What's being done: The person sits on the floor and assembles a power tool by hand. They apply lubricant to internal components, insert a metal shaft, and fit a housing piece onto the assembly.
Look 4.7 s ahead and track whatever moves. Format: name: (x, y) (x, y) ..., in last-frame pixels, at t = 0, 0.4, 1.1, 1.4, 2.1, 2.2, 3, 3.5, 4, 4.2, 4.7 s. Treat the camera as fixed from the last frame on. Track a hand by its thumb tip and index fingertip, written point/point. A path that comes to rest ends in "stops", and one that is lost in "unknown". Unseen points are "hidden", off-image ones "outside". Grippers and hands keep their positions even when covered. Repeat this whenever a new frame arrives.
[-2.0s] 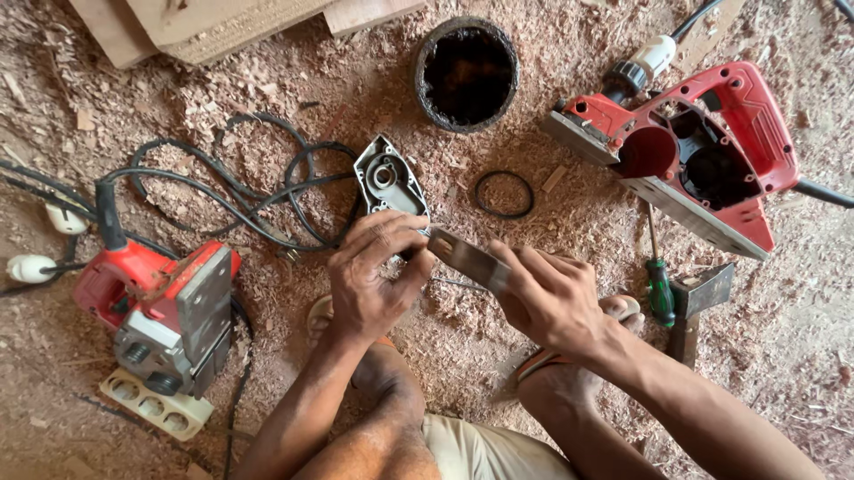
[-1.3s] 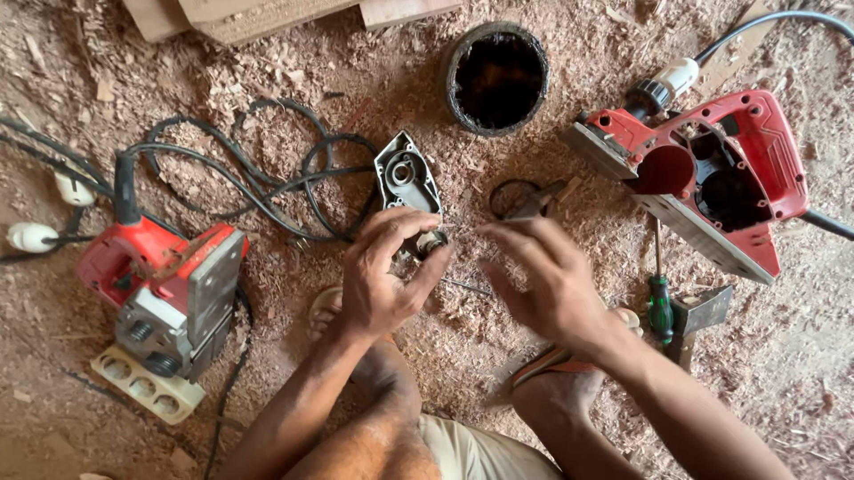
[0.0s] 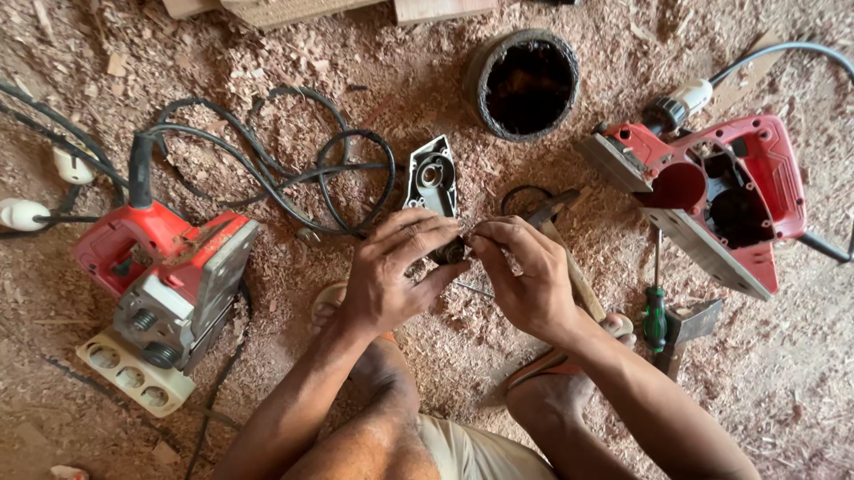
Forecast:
small round bearing seal: hidden hidden (461, 239) (458, 238) (461, 234) (462, 233) (607, 80) hidden hidden hidden hidden
left hand: (464, 270)/(453, 231) (463, 268)/(454, 231) (459, 266)/(451, 231) (461, 268)/(452, 229) (461, 270)/(453, 233) (461, 271)/(453, 234) (447, 271)/(436, 229) (441, 272)/(421, 208) (437, 270)/(406, 192) (435, 266)/(405, 191) (440, 255)/(423, 196)
right hand: (481, 244)/(480, 235) (472, 251)/(472, 238) (463, 265)/(463, 249) (467, 250)/(469, 243) (478, 242)/(470, 251) (478, 238)/(475, 252) (628, 85)/(611, 104) outside outside (680, 22)/(668, 64) (512, 121)/(519, 63)

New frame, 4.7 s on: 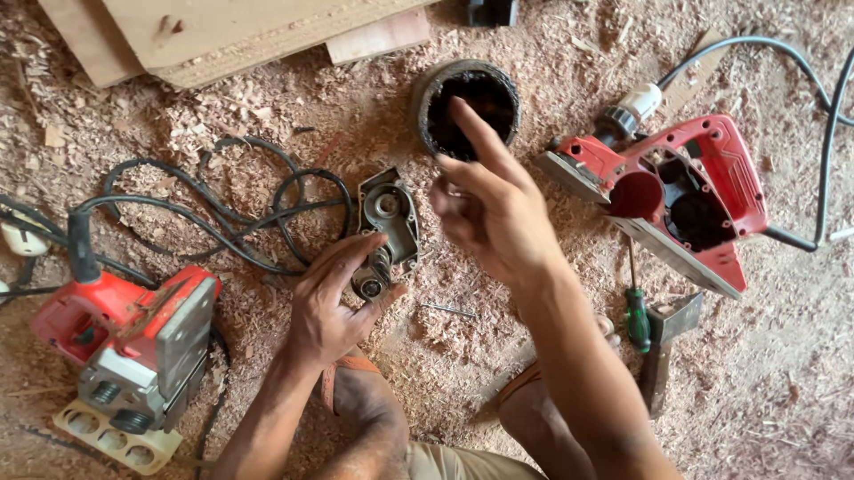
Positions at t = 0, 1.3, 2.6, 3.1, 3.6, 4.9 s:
right hand: (451, 163)/(455, 100) (457, 308)/(437, 297) (430, 300)/(395, 289) (424, 302)/(395, 283) (432, 291)/(403, 277) (423, 317)/(384, 296)

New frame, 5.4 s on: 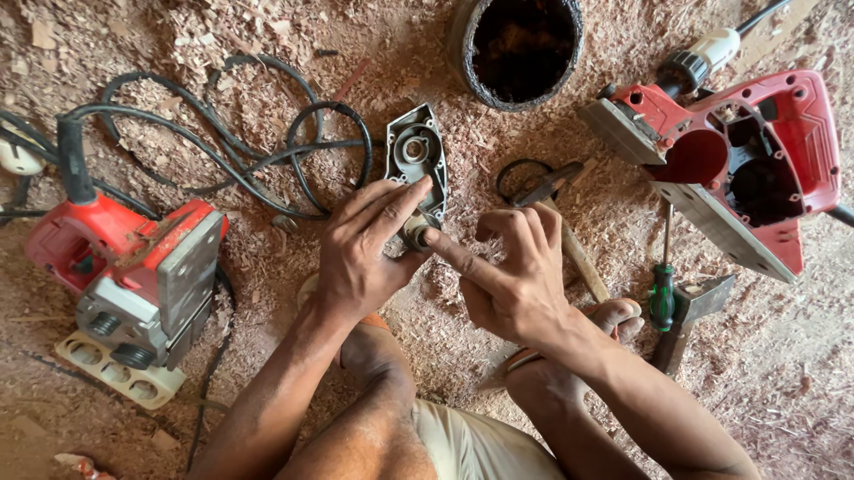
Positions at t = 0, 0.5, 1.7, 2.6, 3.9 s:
right hand: (472, 267)/(430, 238) (462, 247)/(424, 216) (513, 128)/(509, 60) (525, 93)/(494, 35) (448, 266)/(400, 240)

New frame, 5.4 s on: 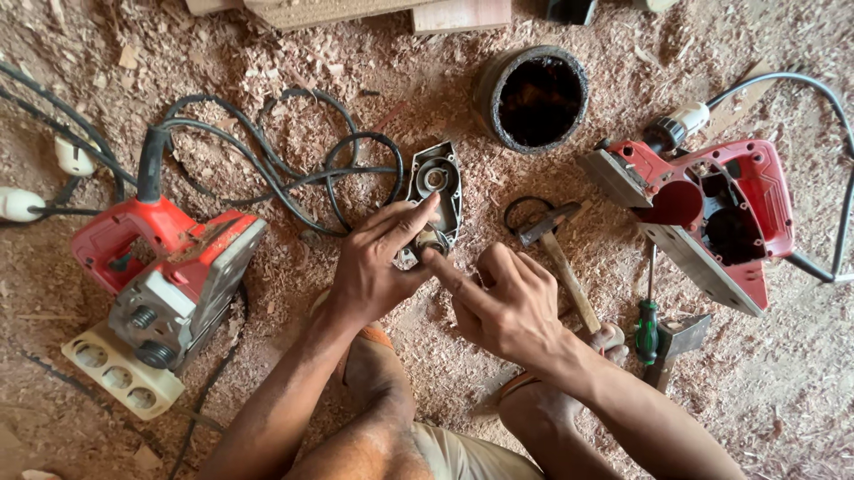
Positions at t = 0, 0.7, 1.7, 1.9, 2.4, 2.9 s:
metal gear housing with shaft and bearing: (435, 200) (444, 200) (426, 224) (416, 238) (433, 203) (435, 203)
left hand: (439, 248)/(429, 195) (440, 263)/(429, 195) (434, 260)/(412, 185) (429, 251)/(409, 176) (418, 251)/(403, 184) (421, 253)/(406, 188)
right hand: (456, 289)/(426, 261) (461, 273)/(443, 244) outside (554, 3)/outside outside outside

